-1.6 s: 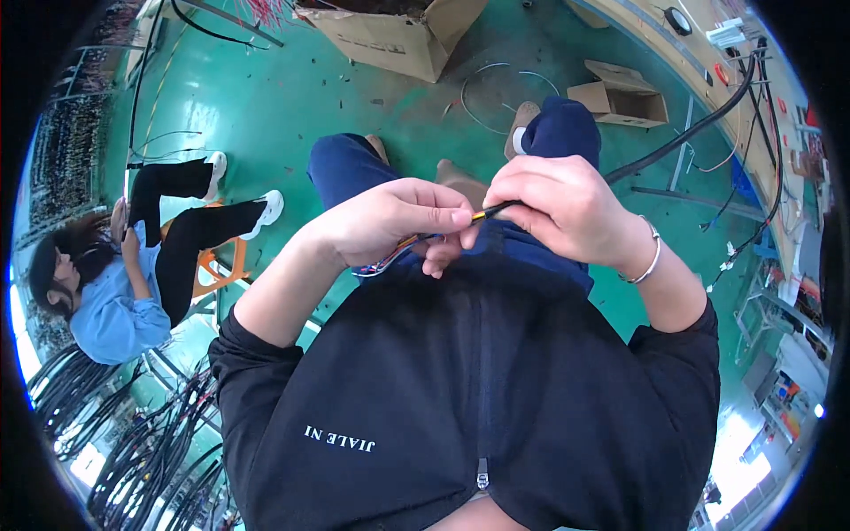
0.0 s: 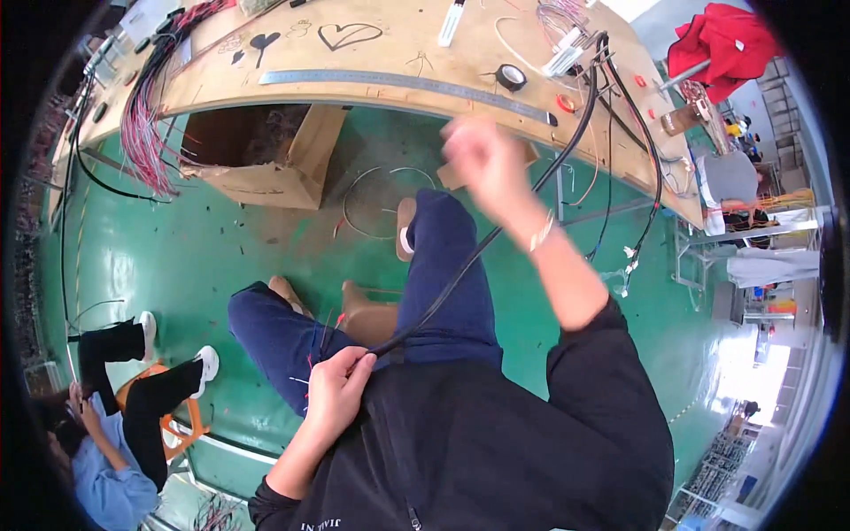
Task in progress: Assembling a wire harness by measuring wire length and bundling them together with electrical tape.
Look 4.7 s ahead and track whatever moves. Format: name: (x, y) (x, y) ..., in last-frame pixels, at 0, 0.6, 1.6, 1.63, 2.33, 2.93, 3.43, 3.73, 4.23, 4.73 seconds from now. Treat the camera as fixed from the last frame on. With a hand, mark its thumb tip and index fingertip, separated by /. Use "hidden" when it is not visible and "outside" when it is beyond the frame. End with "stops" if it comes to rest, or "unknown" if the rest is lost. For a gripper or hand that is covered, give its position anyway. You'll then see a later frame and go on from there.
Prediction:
black-sleeved wire harness with colored wires: (398, 340) (394, 325) (386, 315) (385, 318) (397, 332) (390, 327) (392, 325) (404, 319) (413, 302) (412, 307)
roll of black electrical tape: (511, 77) (495, 118) (391, 363) (390, 363) (397, 361) (391, 355) (378, 355) (435, 344) (405, 329) (416, 348)
left hand: (372, 358)/(368, 358) (356, 349)/(357, 354) (362, 333)/(367, 336) (363, 334)/(367, 337) (377, 358)/(372, 351) (362, 351)/(366, 352) (353, 345)/(371, 347) (369, 353)/(374, 347) (367, 327)/(366, 321) (380, 315)/(378, 304)
right hand: (455, 168)/(459, 158) (490, 141)/(492, 122) (400, 378)/(382, 342) (399, 379)/(381, 342) (401, 384)/(387, 347) (395, 365)/(383, 349) (388, 350)/(371, 344) (452, 340)/(409, 326) (412, 332)/(389, 309) (422, 352)/(408, 329)

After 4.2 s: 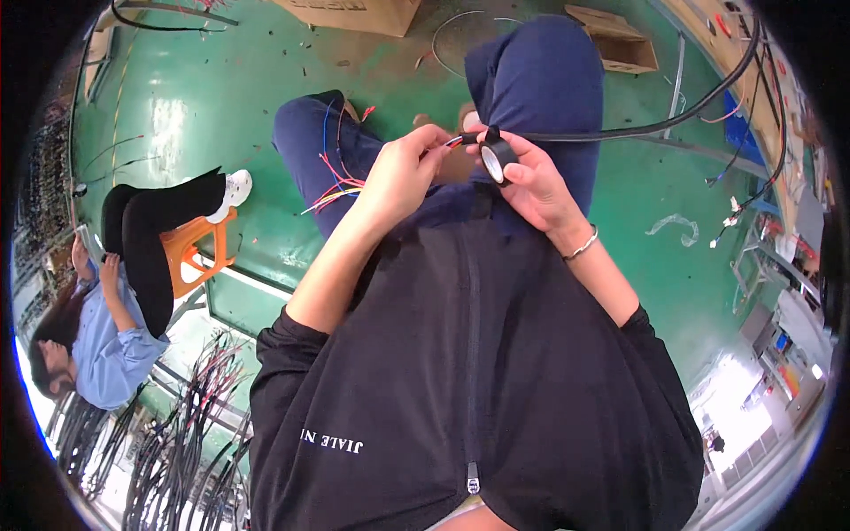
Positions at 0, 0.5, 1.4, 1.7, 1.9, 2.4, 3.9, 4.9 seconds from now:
black-sleeved wire harness with colored wires: (511, 135) (509, 141) (526, 161) (529, 160) (532, 159) (541, 174) (546, 199) (546, 209)
roll of black electrical tape: (498, 161) (502, 193) (482, 167) (486, 174) (494, 180) (522, 202) (517, 180) (534, 243)
left hand: (445, 150)/(444, 144) (466, 139)/(466, 126) (487, 167)/(491, 143) (493, 166)/(503, 147) (494, 163)/(501, 149) (493, 170)/(499, 157) (506, 196)/(500, 214) (498, 213)/(506, 202)
right hand: (507, 166)/(480, 134) (509, 198)/(494, 167) (487, 192)/(477, 143) (489, 196)/(478, 147) (491, 198)/(476, 157) (548, 195)/(501, 191) (511, 198)/(506, 155) (522, 240)/(513, 226)

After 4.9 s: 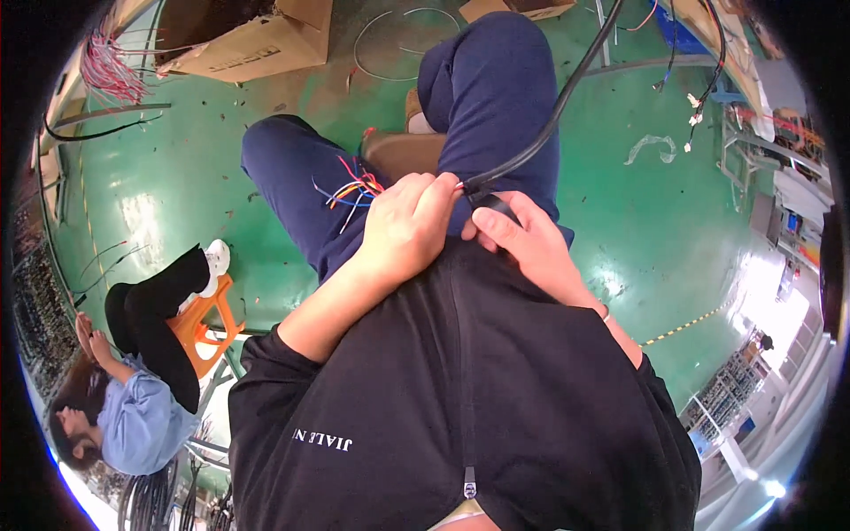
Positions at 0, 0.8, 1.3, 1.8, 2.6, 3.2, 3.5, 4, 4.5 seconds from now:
black-sleeved wire harness with colored wires: (495, 173) (493, 167) (486, 160) (462, 172) (390, 181) (434, 217) (438, 223) (469, 247) (513, 237)
roll of black electrical tape: (494, 210) (456, 172) (468, 204) (459, 217) (391, 233) (424, 253) (435, 256) (477, 294) (487, 311)
left hand: (451, 195)/(453, 181) (449, 189)/(448, 194) (442, 180)/(438, 170) (420, 205)/(419, 187) (354, 230)/(353, 219) (400, 263)/(395, 237) (408, 260)/(405, 236) (442, 287)/(437, 281) (469, 293)/(465, 290)
right hand: (479, 212)/(470, 201) (496, 215)/(475, 132) (467, 199)/(452, 176) (453, 187)/(451, 225) (361, 209)/(373, 232) (417, 259)/(421, 245) (425, 267)/(430, 245) (478, 282)/(466, 274) (490, 300)/(479, 300)

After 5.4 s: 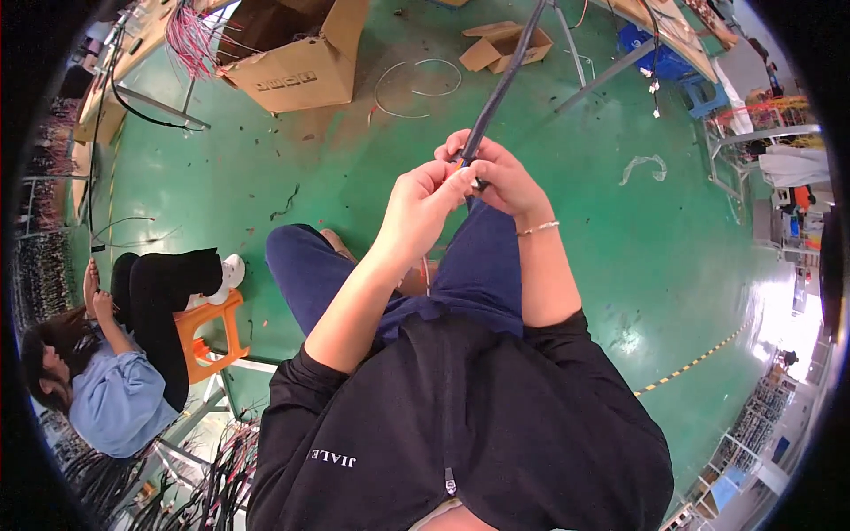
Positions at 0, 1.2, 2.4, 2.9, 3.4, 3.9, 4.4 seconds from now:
black-sleeved wire harness with colored wires: (475, 137) (475, 136) (489, 142) (482, 138) (485, 149) (499, 150) (485, 144)
roll of black electrical tape: (475, 178) (438, 156) (515, 194) (443, 160) (492, 182) (515, 175) (444, 145)
left hand: (466, 172)/(473, 189) (470, 180)/(462, 182) (473, 186)/(468, 178) (471, 179)/(473, 193) (463, 180)/(467, 189) (478, 194)/(476, 189) (467, 184)/(474, 198)
right hand: (474, 164)/(452, 149) (525, 123)/(499, 138) (491, 194)/(490, 172) (543, 120)/(482, 112) (485, 189)/(468, 174) (532, 175)/(496, 178) (514, 149)/(474, 106)

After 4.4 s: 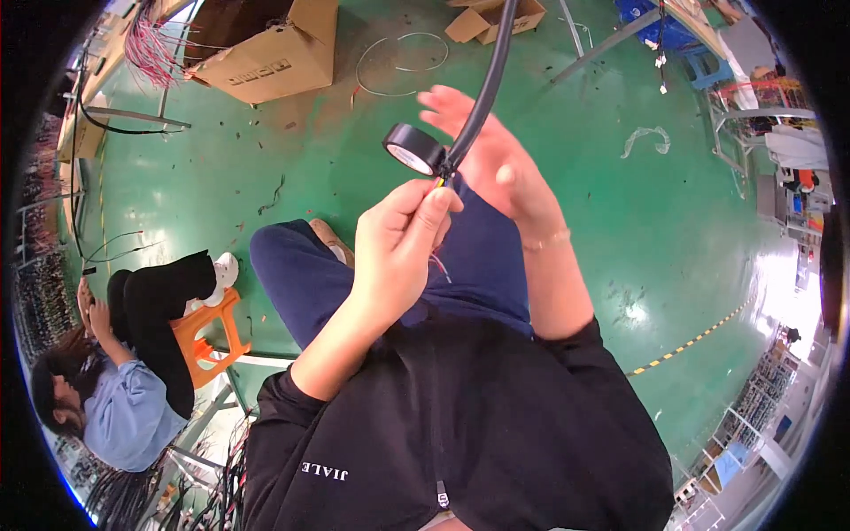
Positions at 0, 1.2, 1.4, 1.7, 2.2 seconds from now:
black-sleeved wire harness with colored wires: (464, 143) (493, 153) (490, 144) (480, 147) (473, 154)
roll of black electrical tape: (414, 149) (460, 197) (423, 165) (429, 167) (458, 184)
left hand: (443, 194)/(453, 208) (468, 212)/(465, 205) (470, 211)/(463, 206) (458, 200)/(470, 219) (449, 199)/(463, 220)
right hand: (499, 150)/(452, 93) (477, 249)/(481, 197) (489, 190)/(465, 200) (514, 146)/(424, 102) (471, 201)/(433, 183)

